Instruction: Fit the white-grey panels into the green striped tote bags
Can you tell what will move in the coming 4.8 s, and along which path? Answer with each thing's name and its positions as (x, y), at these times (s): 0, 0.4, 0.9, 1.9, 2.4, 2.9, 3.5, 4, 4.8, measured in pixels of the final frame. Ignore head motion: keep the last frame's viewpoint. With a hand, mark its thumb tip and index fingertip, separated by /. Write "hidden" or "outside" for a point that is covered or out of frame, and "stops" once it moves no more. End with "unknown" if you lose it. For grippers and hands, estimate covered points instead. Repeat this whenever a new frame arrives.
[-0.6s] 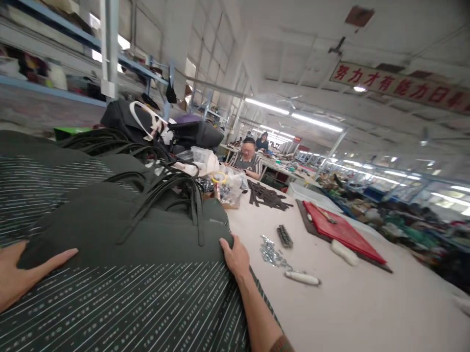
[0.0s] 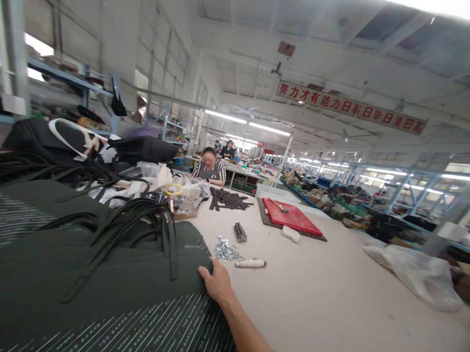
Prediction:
stack of green striped tote panels with handles: (110, 288) (185, 274) stops
bundle of metal-studded strips: (240, 233) (240, 231) (244, 230) (271, 305) (271, 312) (267, 312) (262, 310) (263, 305) (262, 310)
right hand: (202, 266)/(207, 257) (242, 234)/(246, 229) (241, 228)/(243, 231) (286, 277)/(278, 283) (280, 286)/(279, 297) (285, 281)/(274, 282) (277, 285)/(268, 280) (276, 286)/(269, 285) (276, 280)/(268, 289)

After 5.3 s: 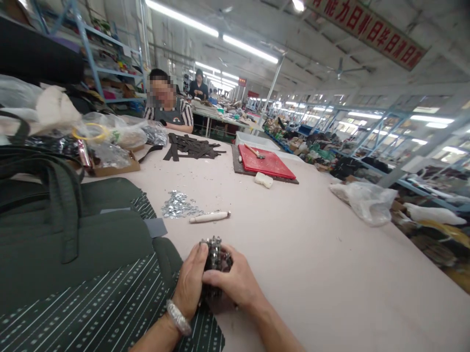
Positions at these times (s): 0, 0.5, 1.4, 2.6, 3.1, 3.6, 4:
bundle of metal-studded strips: (215, 264) (223, 263) (218, 185) stops
single metal-studded strip: hidden (235, 291) (226, 230) hidden hidden (217, 252) (223, 271)
left hand: (209, 242)/(215, 249) (200, 239)/(213, 237) (204, 239)/(214, 237) unknown
right hand: (206, 275)/(213, 253) (216, 259)/(215, 255) (226, 203)/(225, 209) unknown

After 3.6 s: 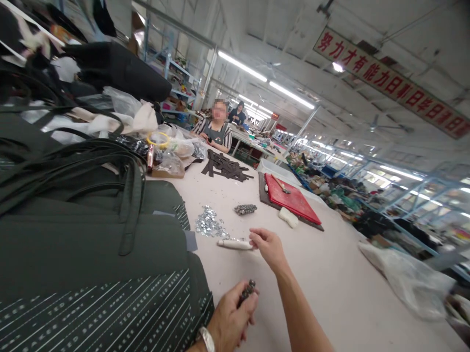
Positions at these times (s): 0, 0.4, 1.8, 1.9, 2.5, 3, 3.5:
single metal-studded strip: (247, 292) (261, 323) hidden hidden hidden hidden outside
left hand: (258, 293)/(259, 298) (271, 327)/(274, 321) unknown
right hand: (251, 236)/(247, 234) (283, 324)/(270, 318) unknown

